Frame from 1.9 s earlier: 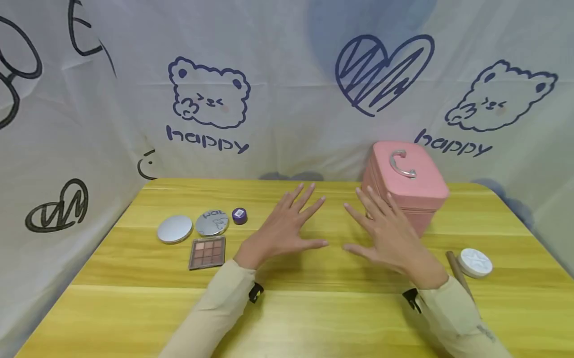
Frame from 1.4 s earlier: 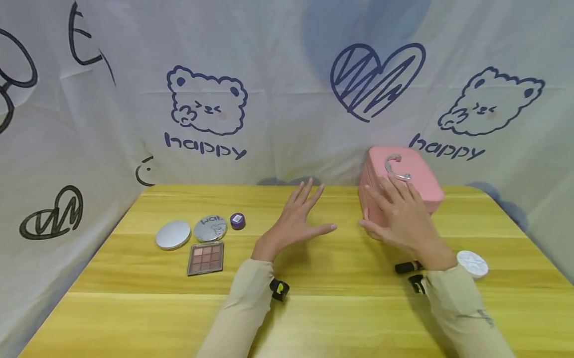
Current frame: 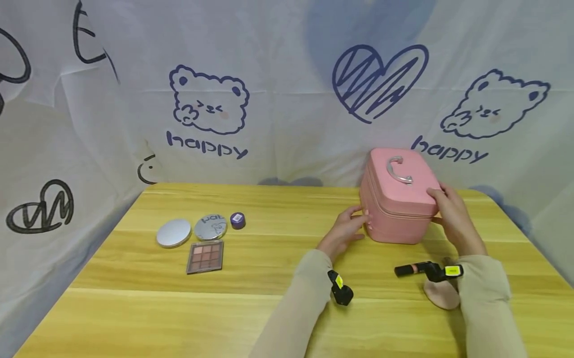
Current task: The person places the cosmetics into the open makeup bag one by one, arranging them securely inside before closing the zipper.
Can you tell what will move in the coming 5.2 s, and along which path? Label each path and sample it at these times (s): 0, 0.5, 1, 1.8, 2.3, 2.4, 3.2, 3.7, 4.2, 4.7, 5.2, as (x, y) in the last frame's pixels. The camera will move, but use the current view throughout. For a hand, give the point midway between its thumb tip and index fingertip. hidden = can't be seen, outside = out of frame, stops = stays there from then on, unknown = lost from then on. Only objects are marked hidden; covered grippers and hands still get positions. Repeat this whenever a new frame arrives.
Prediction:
pink makeup case: (400, 196) (399, 196) (397, 198) (369, 206) (347, 214) (343, 215) (317, 234) (308, 234) (307, 235) (303, 232) (304, 230)
left hand: (363, 208) (368, 208) (365, 208) (336, 217) (312, 224) (308, 225) (283, 247) (274, 248) (273, 244) (275, 231) (274, 231)
right hand: (422, 182) (423, 183) (413, 185) (390, 192) (368, 201) (364, 202) (339, 220) (330, 221) (329, 213) (284, 226) (277, 233)

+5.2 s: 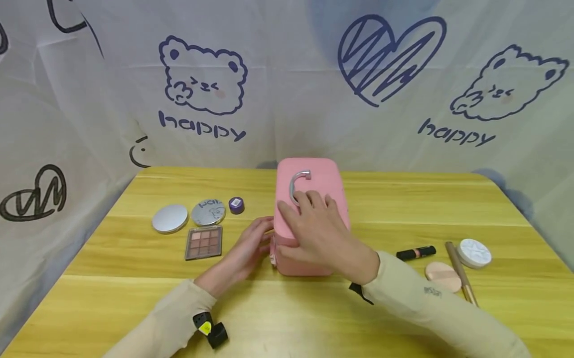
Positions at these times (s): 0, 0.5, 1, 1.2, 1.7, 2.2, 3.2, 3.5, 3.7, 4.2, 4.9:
pink makeup case: (309, 219) (310, 218) (310, 218) (310, 218) (324, 217) (332, 218) stops
left hand: (275, 219) (275, 219) (276, 220) (275, 220) (275, 218) (275, 218) (271, 217) (230, 182) (211, 176) (201, 198) (207, 230)
right hand: (278, 221) (279, 219) (300, 200) (318, 188) (377, 172) (394, 170) (391, 187) stops

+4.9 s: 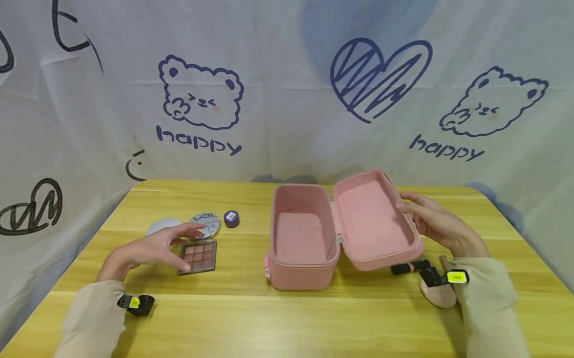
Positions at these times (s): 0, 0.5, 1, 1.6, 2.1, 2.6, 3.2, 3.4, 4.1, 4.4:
eyeshadow palette: (197, 257) (199, 257) (199, 258) (198, 244) (208, 236) (211, 234) (226, 227) (229, 226) (246, 222) (258, 226)
left hand: (202, 243) (202, 249) (204, 253) (202, 240) (211, 232) (214, 230) (228, 224) (231, 223) (248, 220) (259, 223)

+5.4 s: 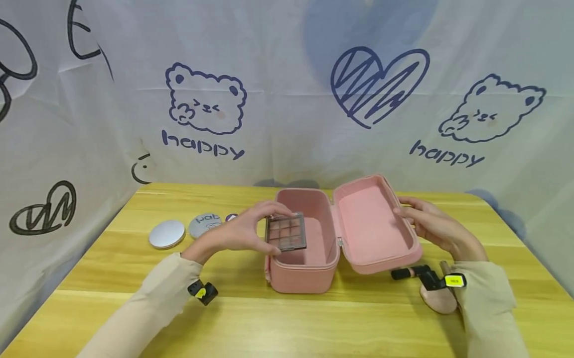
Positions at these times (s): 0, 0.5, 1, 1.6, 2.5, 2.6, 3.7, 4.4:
eyeshadow palette: (286, 233) (296, 235) (298, 240) (298, 243) (294, 256) stops
left hand: (286, 232) (296, 235) (297, 240) (296, 242) (297, 240) (298, 238) (275, 213) (264, 204)

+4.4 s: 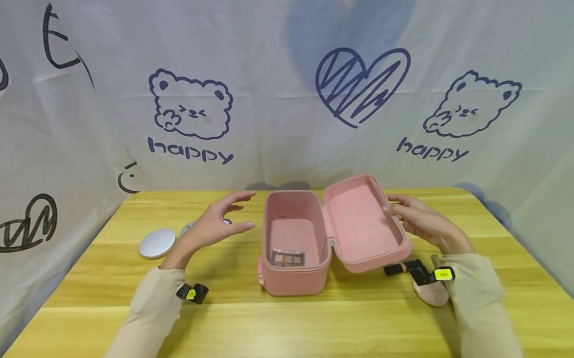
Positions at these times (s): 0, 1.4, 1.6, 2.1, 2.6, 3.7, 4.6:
plain round silver compact: (157, 243) (157, 243) (157, 243) (157, 243) (159, 242) (157, 244) (165, 234)
left hand: (254, 207) (181, 220) (174, 221) (172, 228) (173, 233) (169, 238) (175, 227)

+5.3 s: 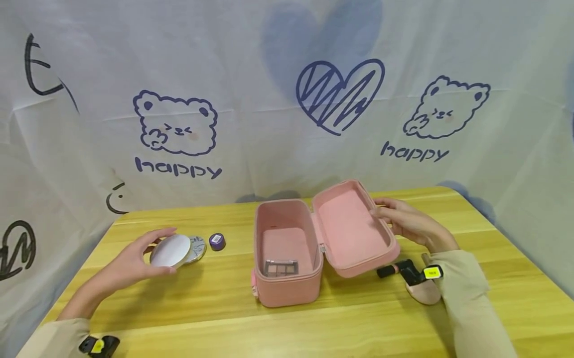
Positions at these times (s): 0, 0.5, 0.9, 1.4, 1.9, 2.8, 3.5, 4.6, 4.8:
plain round silver compact: (170, 253) (179, 250) (187, 245) (197, 240) (212, 235) (242, 237) (260, 240) (276, 251) (277, 251)
left hand: (181, 245) (190, 243) (198, 240) (207, 236) (220, 233) (249, 235) (266, 239) (280, 250) (280, 251)

